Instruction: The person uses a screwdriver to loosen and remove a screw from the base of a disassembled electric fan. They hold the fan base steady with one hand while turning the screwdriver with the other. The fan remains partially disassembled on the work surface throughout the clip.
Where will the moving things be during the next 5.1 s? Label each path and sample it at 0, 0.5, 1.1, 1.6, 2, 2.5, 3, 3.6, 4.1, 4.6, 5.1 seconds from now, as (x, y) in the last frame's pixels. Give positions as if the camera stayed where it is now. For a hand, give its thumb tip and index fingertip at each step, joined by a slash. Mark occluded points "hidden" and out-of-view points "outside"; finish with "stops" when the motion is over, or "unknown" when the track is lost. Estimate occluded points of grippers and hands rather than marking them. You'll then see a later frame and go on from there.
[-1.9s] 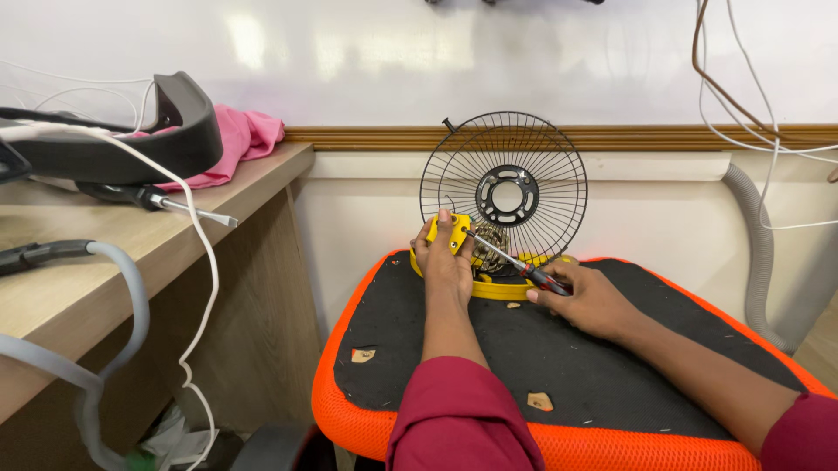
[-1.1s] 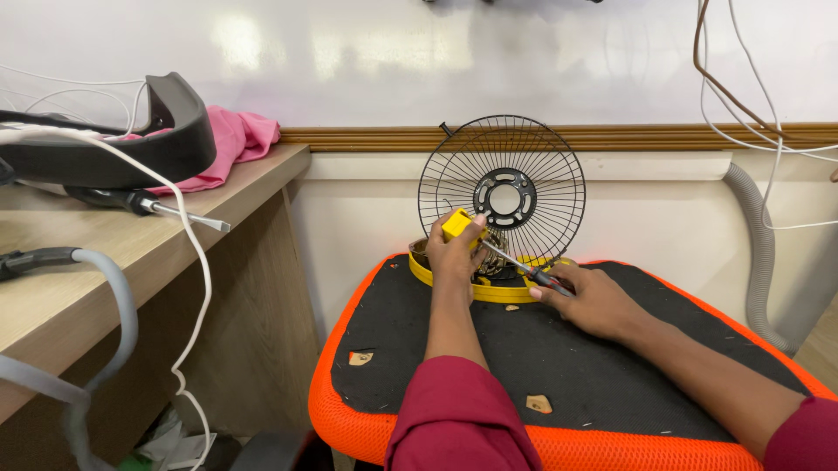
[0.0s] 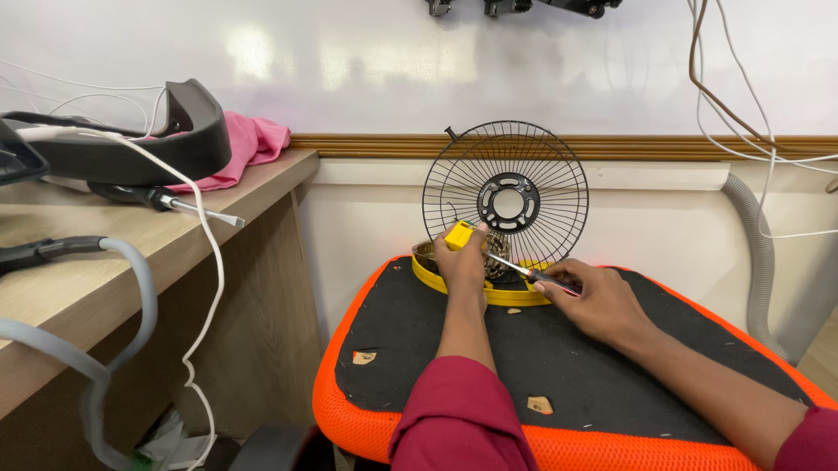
red and black screwdriver: (534, 275) (527, 275) (542, 252) (538, 249) (540, 252) (534, 251) (540, 251) (526, 248) (505, 251) (506, 268) (506, 275)
yellow plastic fan mount block: (461, 235) (455, 237) (460, 241) (460, 239) (461, 238) (458, 238) (461, 238) (448, 233) (427, 241) (431, 260) (434, 258)
left hand: (484, 227)/(461, 226) (478, 227)/(452, 231) (454, 224)/(450, 231) (460, 222)/(451, 233) (461, 222)/(453, 229) (457, 224)/(450, 230) (462, 223)/(453, 230) (445, 218)/(443, 224) (416, 223)/(423, 225) (420, 242)/(427, 247) (427, 238)/(432, 244)
right hand: (540, 288)/(550, 276) (542, 271)/(545, 274) (585, 252)/(593, 249) (581, 245)/(588, 237) (580, 254)/(576, 263) (574, 252)/(570, 268) (580, 257)/(589, 249) (564, 251)/(564, 257) (543, 257)/(547, 254) (546, 273)/(547, 278) (553, 272)/(550, 292)

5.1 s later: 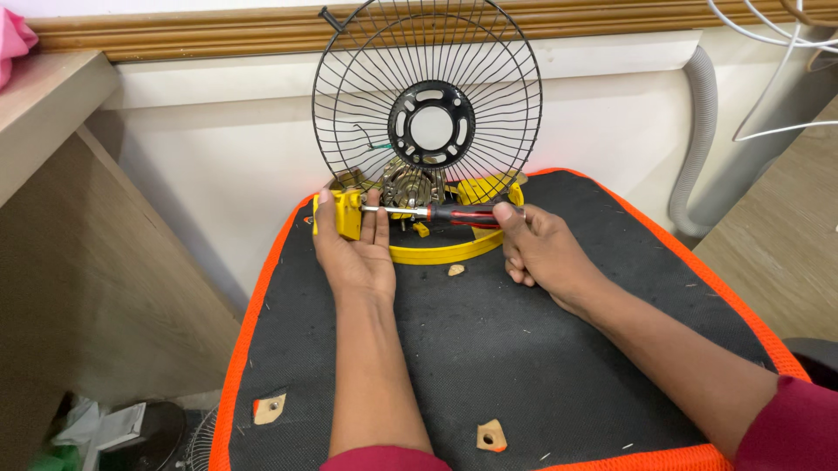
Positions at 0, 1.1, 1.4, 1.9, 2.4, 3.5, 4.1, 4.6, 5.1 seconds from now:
red and black screwdriver: (440, 213) (448, 212) (448, 213) (450, 209) (443, 209) (476, 199) (477, 195) (481, 201) (493, 181)
yellow plastic fan mount block: (342, 213) (350, 213) (350, 212) (349, 213) (349, 208) (378, 181) (373, 184) (381, 183) (390, 175)
left hand: (324, 191)/(336, 190) (335, 190)/(339, 193) (334, 191)/(339, 193) (337, 191)/(338, 194) (338, 188)/(335, 191) (375, 163)/(364, 168) (366, 166)/(362, 170) (379, 164)/(369, 171) (395, 161)/(377, 156)
right hand: (498, 209)/(493, 226) (499, 221)/(504, 208) (510, 211)/(506, 215) (509, 220)/(511, 205) (504, 204)/(508, 224) (534, 209)/(528, 199) (539, 186)/(529, 209) (536, 206)/(534, 202) (549, 176)/(536, 198)

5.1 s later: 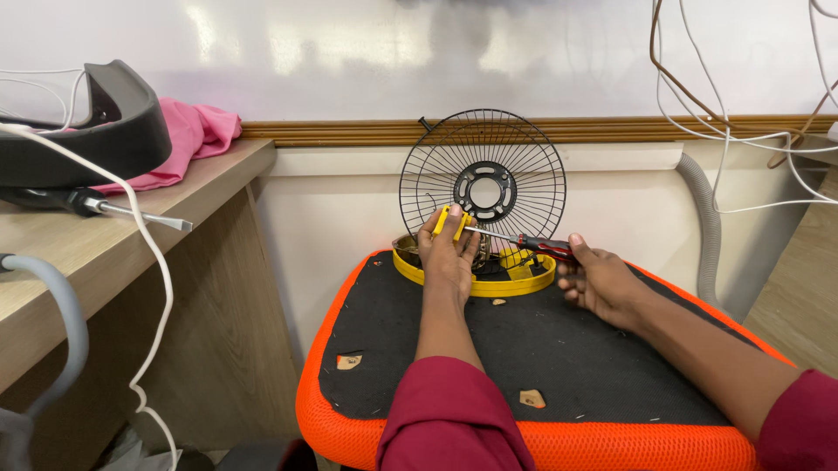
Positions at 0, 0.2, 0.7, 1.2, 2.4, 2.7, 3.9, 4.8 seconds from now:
red and black screwdriver: (528, 242) (527, 240) (524, 246) (524, 244) (519, 247) (513, 245) (522, 246) (511, 249)
yellow plastic fan mount block: (450, 224) (450, 226) (447, 228) (447, 231) (441, 228) (433, 231) (444, 231) (435, 232)
left hand: (456, 211)/(441, 213) (454, 213)/(441, 216) (445, 212)/(437, 223) (449, 213)/(440, 223) (438, 210)/(431, 221) (429, 212)/(421, 226) (442, 213)/(436, 225) (433, 213)/(428, 226)
right hand: (572, 236)/(564, 259) (576, 241)/(569, 240) (561, 247)/(562, 255) (576, 236)/(567, 258) (564, 240)/(563, 255) (554, 241)/(558, 265) (561, 245)/(566, 250) (552, 250)/(557, 249)

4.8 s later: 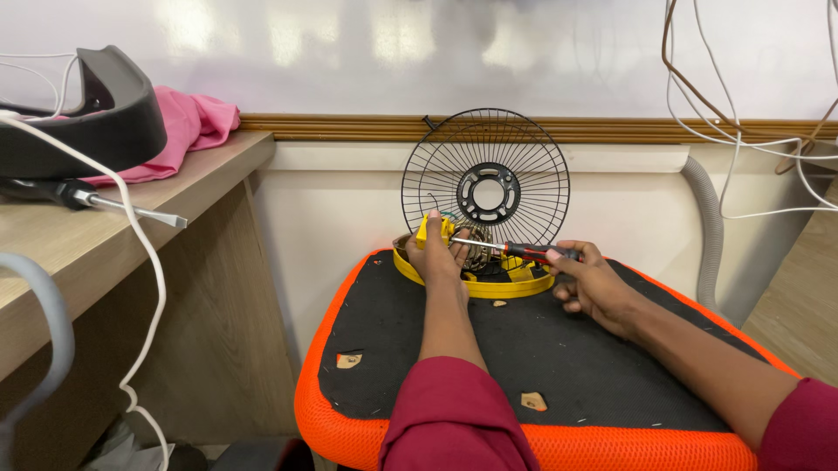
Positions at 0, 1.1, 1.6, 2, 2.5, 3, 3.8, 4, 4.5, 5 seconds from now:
red and black screwdriver: (513, 250) (469, 232) (472, 233) (471, 234) (475, 238) (481, 243) (517, 244) stops
yellow plastic fan mount block: (436, 230) (391, 242) (389, 241) (390, 243) (393, 242) (400, 242) (438, 229) (434, 232) (435, 234) (440, 229)
small yellow plastic clip: hidden hidden hidden hidden hidden (519, 276) (502, 298) stops
left hand: (434, 211)/(429, 224) (384, 226)/(383, 236) (385, 225)/(382, 237) (385, 224)/(384, 236) (387, 225)/(388, 236) (395, 225)/(396, 236) (440, 212)/(429, 225) (433, 215)/(422, 230) (433, 216)/(421, 233) (441, 211)/(433, 223)
right hand: (555, 252)/(559, 251) (486, 279)/(486, 267) (452, 289)/(459, 280) (457, 289)/(462, 280) (465, 284)/(472, 269) (521, 267)/(516, 274) (567, 229)/(564, 239) (563, 233)/(564, 235) (562, 234)/(558, 245) (572, 240)/(568, 248)

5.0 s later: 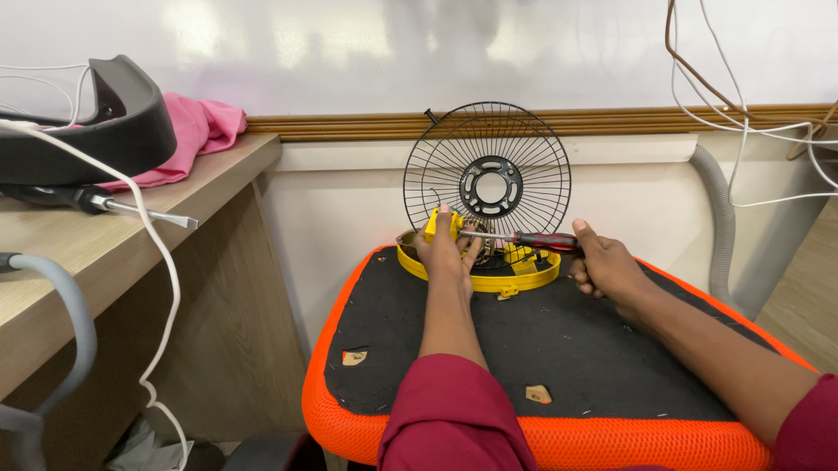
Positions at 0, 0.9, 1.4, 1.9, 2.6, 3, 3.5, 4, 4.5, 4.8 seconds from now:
red and black screwdriver: (524, 239) (527, 240) (520, 237) (522, 239) (520, 238) (521, 242) (521, 243) (523, 237) (521, 233) (551, 219)
left hand: (444, 208)/(436, 220) (450, 203)/(440, 213) (440, 203)/(430, 213) (444, 205)/(433, 216) (443, 206)/(432, 218) (445, 205)/(435, 216) (448, 203)/(437, 214) (443, 203)/(430, 216) (437, 204)/(423, 220) (415, 210)/(425, 216)
right hand: (576, 233)/(573, 241) (580, 226)/(568, 254) (575, 227)/(563, 251) (568, 248)/(565, 242) (568, 242)/(566, 235) (564, 247)/(567, 235) (563, 242)/(567, 239) (574, 247)/(574, 242) (564, 231)/(555, 228) (612, 204)/(599, 232)

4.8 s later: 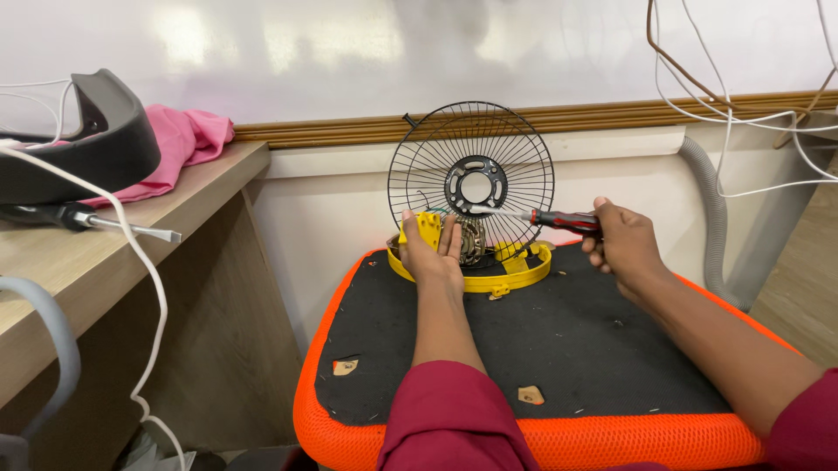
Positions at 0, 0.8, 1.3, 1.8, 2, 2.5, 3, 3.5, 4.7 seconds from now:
red and black screwdriver: (541, 217) (516, 229) (509, 226) (518, 227) (513, 225) (508, 240) (521, 234) (521, 236) (511, 230)
left hand: (405, 213)/(416, 219) (415, 209)/(433, 214) (422, 206)/(426, 216) (445, 203)/(425, 216) (438, 205)/(418, 221) (436, 206)/(418, 220) (450, 207)/(430, 217) (449, 209)/(433, 222) (433, 214)/(417, 227)
right hand: (600, 200)/(588, 229) (573, 207)/(558, 226) (554, 216)/(562, 204) (563, 216)/(555, 226) (555, 228)/(554, 221) (553, 232)/(547, 260) (567, 224)/(560, 248) (558, 222)/(572, 253) (551, 223)/(545, 226)

